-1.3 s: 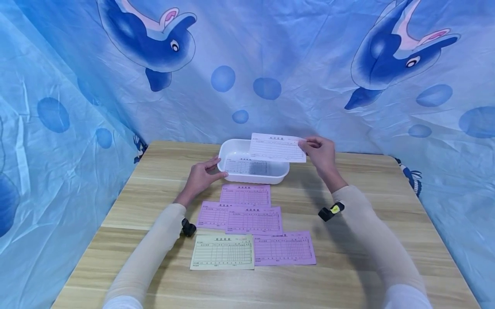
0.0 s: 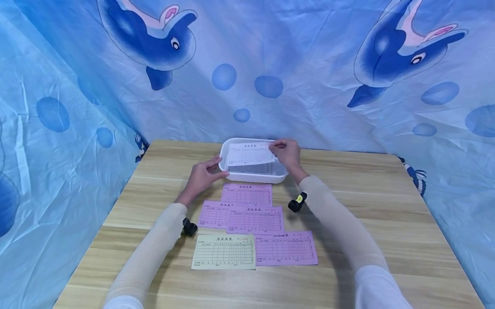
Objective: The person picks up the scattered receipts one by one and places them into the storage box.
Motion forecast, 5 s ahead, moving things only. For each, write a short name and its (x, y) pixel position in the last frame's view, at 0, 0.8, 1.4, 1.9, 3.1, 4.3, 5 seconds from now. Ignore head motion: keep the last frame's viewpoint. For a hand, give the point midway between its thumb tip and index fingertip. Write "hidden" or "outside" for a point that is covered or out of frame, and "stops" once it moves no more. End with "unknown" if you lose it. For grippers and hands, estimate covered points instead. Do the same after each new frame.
white receipt: (251, 154) (247, 160) (246, 167) stops
right hand: (266, 145) (262, 148) (270, 143) (282, 151) (304, 219) (303, 241) (306, 248)

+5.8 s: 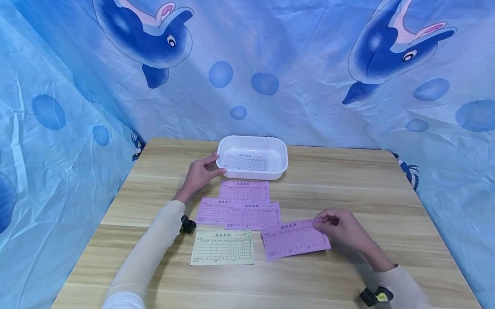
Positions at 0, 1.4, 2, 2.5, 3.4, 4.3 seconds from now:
pink receipt: (295, 239) (284, 190) (276, 170) (269, 152) (253, 149) (247, 155)
right hand: (312, 228) (304, 181) (297, 162) (289, 146) (268, 142) (261, 147)

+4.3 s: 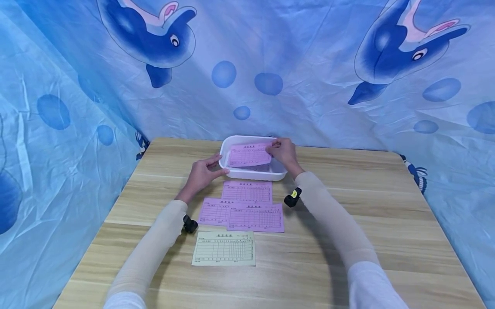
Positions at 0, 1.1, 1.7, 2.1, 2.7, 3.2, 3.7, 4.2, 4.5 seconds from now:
right hand: (264, 147) (263, 143) (270, 155) (274, 177) (276, 202) (273, 207) stops

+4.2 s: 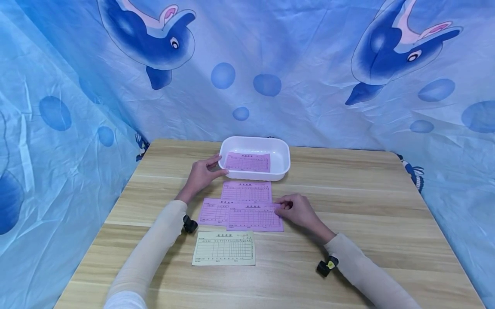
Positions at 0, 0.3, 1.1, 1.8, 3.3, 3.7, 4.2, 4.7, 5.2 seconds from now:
pink receipt: (256, 217) (257, 217) (258, 212) (256, 195) (254, 149) (252, 152) (249, 157) (247, 160) (248, 162)
right hand: (271, 210) (274, 210) (275, 203) (276, 188) (272, 144) (268, 146) (262, 150) stops

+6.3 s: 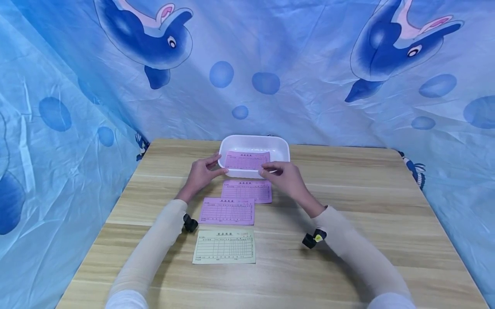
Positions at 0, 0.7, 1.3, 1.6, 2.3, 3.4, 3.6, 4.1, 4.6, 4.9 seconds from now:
yellow receipt: (224, 246) (224, 246) (224, 246) (224, 246) (228, 243) (239, 215) (242, 208) (247, 181) (250, 159) (251, 151)
right hand: (256, 171) (248, 217) (244, 233) (244, 236) (247, 232) (260, 204) (262, 196) (268, 171) (270, 149) (271, 143)

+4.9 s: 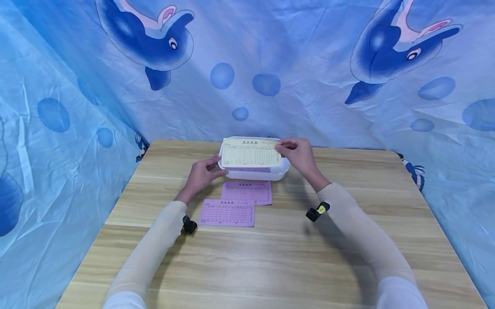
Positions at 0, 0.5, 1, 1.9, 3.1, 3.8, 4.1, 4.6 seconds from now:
yellow receipt: (251, 153) (253, 151) (249, 154) (247, 161) stops
right hand: (271, 145) (271, 143) (265, 146) (262, 150) (255, 169) (250, 196) (247, 201) (246, 204)

